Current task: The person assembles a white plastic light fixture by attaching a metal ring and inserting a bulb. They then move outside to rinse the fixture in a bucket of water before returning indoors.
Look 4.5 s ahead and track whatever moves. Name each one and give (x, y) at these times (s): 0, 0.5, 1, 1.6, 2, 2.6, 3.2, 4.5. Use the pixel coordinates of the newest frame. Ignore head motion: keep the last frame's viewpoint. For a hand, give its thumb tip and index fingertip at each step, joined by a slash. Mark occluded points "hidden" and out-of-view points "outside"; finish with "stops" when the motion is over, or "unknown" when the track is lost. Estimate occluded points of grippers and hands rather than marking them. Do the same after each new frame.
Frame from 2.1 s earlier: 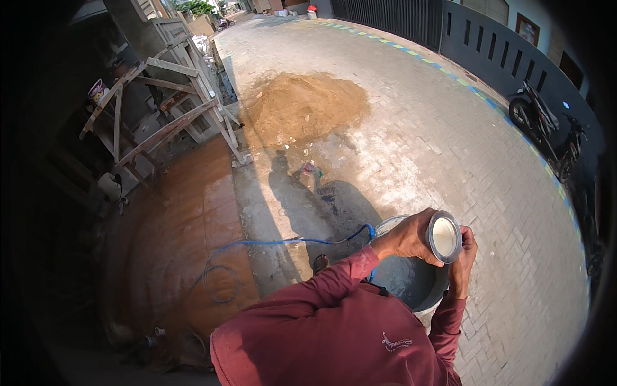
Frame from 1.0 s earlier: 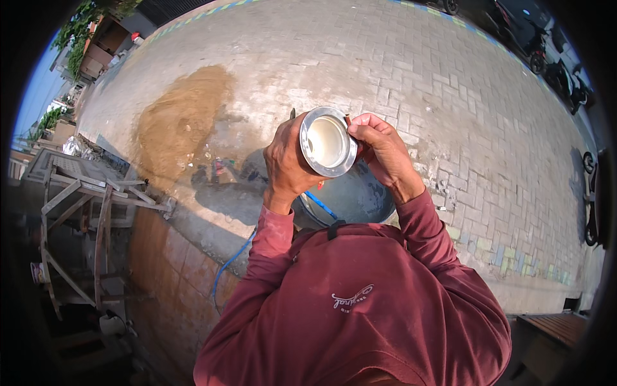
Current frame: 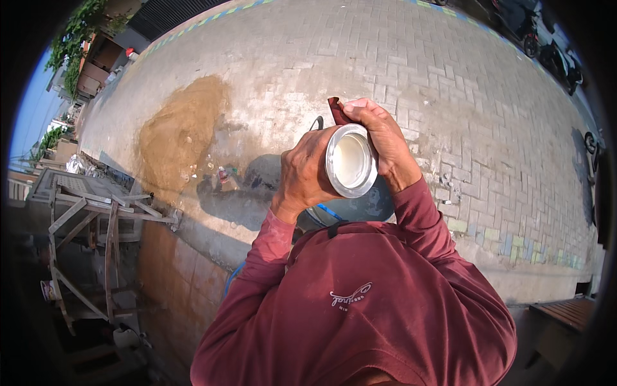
white plastic fixture with metal rim: (349, 161) (331, 138) (337, 142) (319, 185) (321, 195) (318, 201) (321, 200) (315, 198)
folded reddish-brown sandpaper: (338, 110) (370, 128) (369, 143) (379, 178) (360, 172) (356, 173) (359, 169) (354, 168)
black rubber ring: (317, 124) (290, 107) (301, 108) hidden hidden (282, 162) (284, 160) (274, 159)
left hand: (356, 182)/(339, 125) (345, 158)/(310, 105) (344, 163)/(323, 105) (330, 215)/(306, 159) (328, 207)/(300, 162) (324, 207)/(307, 164) (324, 203)/(312, 165) (317, 199)/(298, 162)
right hand: (351, 108)/(350, 107) (372, 115)/(368, 117) (365, 117)/(362, 120) (381, 166)/(380, 155) (361, 175)/(359, 174) (349, 180)/(348, 179) (349, 174)/(347, 175) (344, 176)/(342, 176)

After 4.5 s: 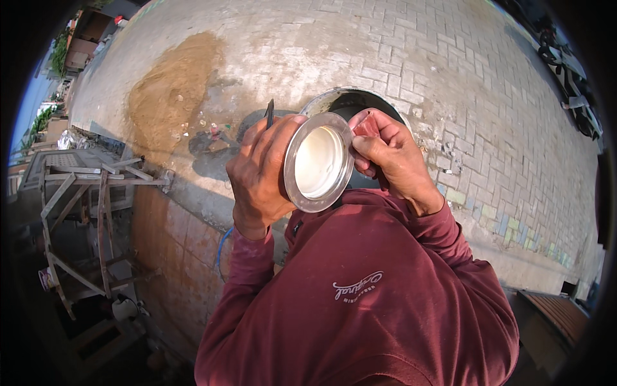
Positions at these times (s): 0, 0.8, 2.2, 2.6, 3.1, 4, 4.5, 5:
white plastic fixture with metal rim: (318, 162) (327, 142) (335, 138) (329, 131) (325, 122) (324, 113) (351, 109) (343, 125)
folded reddish-brown sandpaper: (366, 128) (364, 121) (353, 124) (349, 113) (351, 111) (341, 93) (347, 90) (353, 87)
black rubber ring: (269, 114) (272, 104) (274, 120) (267, 113) (272, 99) (259, 95) (278, 99) (271, 110)
left hand: (320, 163)/(299, 117) (332, 151)/(319, 102) (337, 159)/(325, 104) (336, 154)/(315, 97) (334, 146)/(310, 88) (331, 133)/(309, 75) (353, 130)/(336, 75) (339, 144)/(329, 87)
right hand: (354, 137)/(351, 137) (350, 131)/(357, 129) (344, 127)/(347, 126) (338, 115)/(344, 118) (345, 115)/(348, 115) (343, 99)/(342, 88) (361, 80)/(363, 85) (357, 102)/(344, 103)

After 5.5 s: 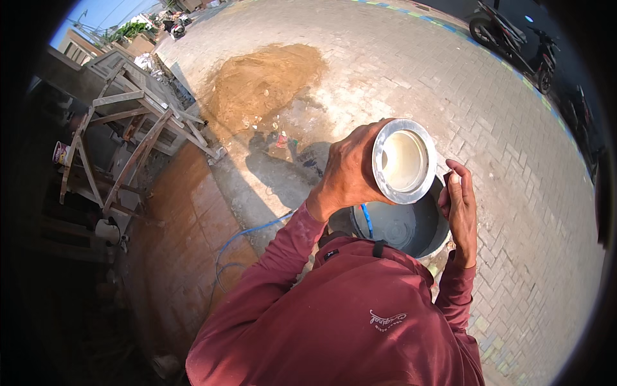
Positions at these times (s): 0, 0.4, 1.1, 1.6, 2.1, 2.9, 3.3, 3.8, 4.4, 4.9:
white plastic fixture with metal rim: (403, 161) (397, 177) (395, 147) (394, 180) (399, 188) (406, 190) (405, 191) (404, 188) (407, 170) (415, 163)
folded reddish-brown sandpaper: (443, 166) (416, 184) (382, 170) (380, 169) (392, 162) (401, 159) (398, 164) (393, 174) (390, 188) (415, 178)
black rubber ring: (371, 134) (362, 116) hidden hidden hidden hidden hidden hidden hidden hidden
left hand: (402, 194)/(392, 121) (399, 173)/(407, 144) (401, 168)/(381, 120) (399, 215)/(409, 152) (394, 215)/(411, 161) (393, 222)/(420, 175) (392, 219)/(412, 183) (394, 218)/(419, 175) (397, 207)/(421, 164) (401, 201)/(427, 147)
right hand: (455, 175)/(444, 169) (423, 199)/(423, 181) (383, 194)/(382, 176) (390, 184)/(388, 169) (404, 181)/(399, 160) (413, 172)/(411, 158) (411, 183)/(403, 163) (410, 182)/(402, 167) (407, 179)/(403, 172) (420, 185)/(419, 175)

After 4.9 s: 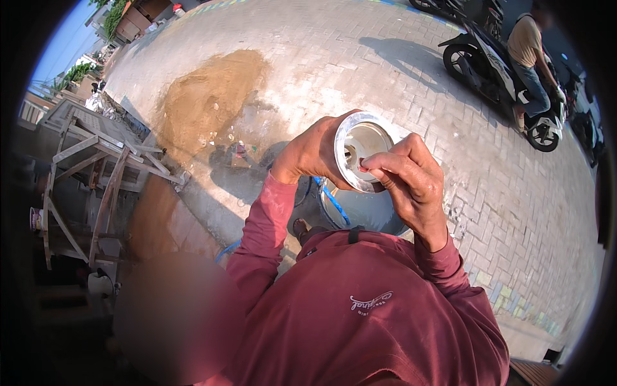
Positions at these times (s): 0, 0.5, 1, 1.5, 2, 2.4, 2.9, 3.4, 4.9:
white plastic fixture with metal rim: (364, 150) (368, 145) (367, 139) (374, 132) (376, 143) (384, 155) (379, 186) (378, 178) (387, 144)
folded reddish-brown sandpaper: (364, 166) (349, 180) (345, 155) (351, 142) (367, 130) (426, 167) (361, 157) (366, 146) (396, 136)
left hand: (358, 191)/(374, 130) (368, 182)/(369, 116) (368, 181)/(369, 119) (377, 177)/(375, 116) (385, 177)/(382, 115) (385, 189)/(388, 122) (368, 203)/(387, 159) (367, 199)/(379, 151) (386, 159)/(389, 114)
right hand: (372, 172)/(368, 163) (362, 186)/(366, 180) (356, 165)/(363, 158) (363, 147)/(365, 138) (374, 145)/(377, 134) (425, 182)/(427, 168) (375, 162)/(374, 151) (376, 147)/(375, 143) (400, 143)/(400, 137)

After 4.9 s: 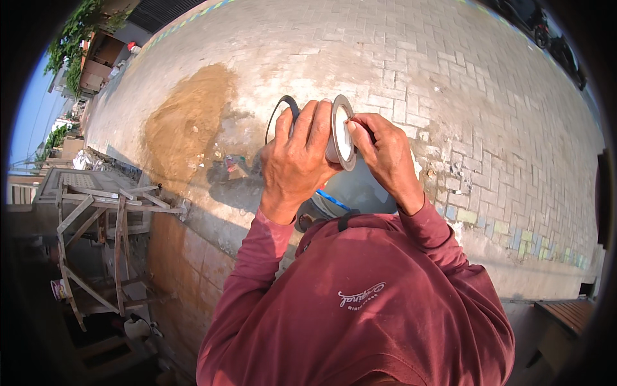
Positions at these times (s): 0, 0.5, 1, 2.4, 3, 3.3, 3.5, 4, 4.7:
white plastic fixture with metal rim: (338, 134) (342, 132) (333, 132) (335, 182) (351, 187) (352, 188) (354, 192) (344, 185) (351, 180)
folded reddish-brown sandpaper: (350, 120) (355, 112) (351, 108) hidden (349, 136) (353, 138) (363, 142) (365, 141) (374, 139)
left hand: (345, 149)/(328, 103) (356, 146)/(329, 102) (347, 152)/(316, 99) (345, 219)/(326, 160) (358, 201)/(356, 153) (357, 205)/(354, 151) (357, 212)/(354, 151) (348, 211)/(346, 154) (354, 181)/(364, 136)
right hand: (355, 127)/(356, 120) (356, 119)/(358, 114) (345, 112)/(352, 113) (363, 171)/(364, 158) (370, 157)/(368, 152) (377, 154)/(373, 153) (381, 142)/(377, 141) (386, 149)/(376, 139) (374, 158)/(376, 152)

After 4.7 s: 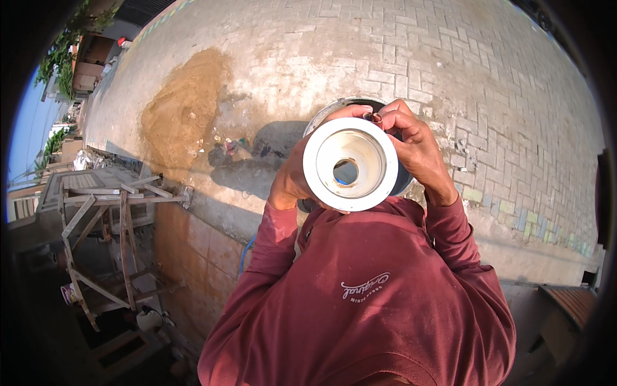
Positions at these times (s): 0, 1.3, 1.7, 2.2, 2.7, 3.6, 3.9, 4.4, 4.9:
white plastic fixture with metal rim: (350, 164) (331, 164) (306, 101) (298, 107) (308, 93) (315, 88) (311, 88) (310, 84) (340, 77)
folded reddish-brown sandpaper: (374, 119) (356, 156) (355, 125) (348, 138) (354, 126) (341, 123) (340, 119) (344, 116) (341, 107)
black rubber ring: hidden hidden hidden (335, 79) (348, 62) (362, 71) (365, 72) (369, 73) hidden
left hand: (353, 165)/(363, 115) (316, 144)/(343, 132) (254, 148)/(285, 74) (230, 115)/(298, 58) (230, 105)/(308, 45) (253, 91)/(309, 47) (248, 90)/(305, 44) (247, 90)/(307, 42) (288, 70)/(336, 43)
right hand: (374, 138)/(376, 132) (371, 190)/(359, 162) (329, 141)/(347, 127) (349, 147)/(335, 126) (343, 132)/(336, 114) (331, 130)/(334, 122) (332, 128)/(335, 119) (330, 129)/(337, 115) (355, 115)/(350, 91)

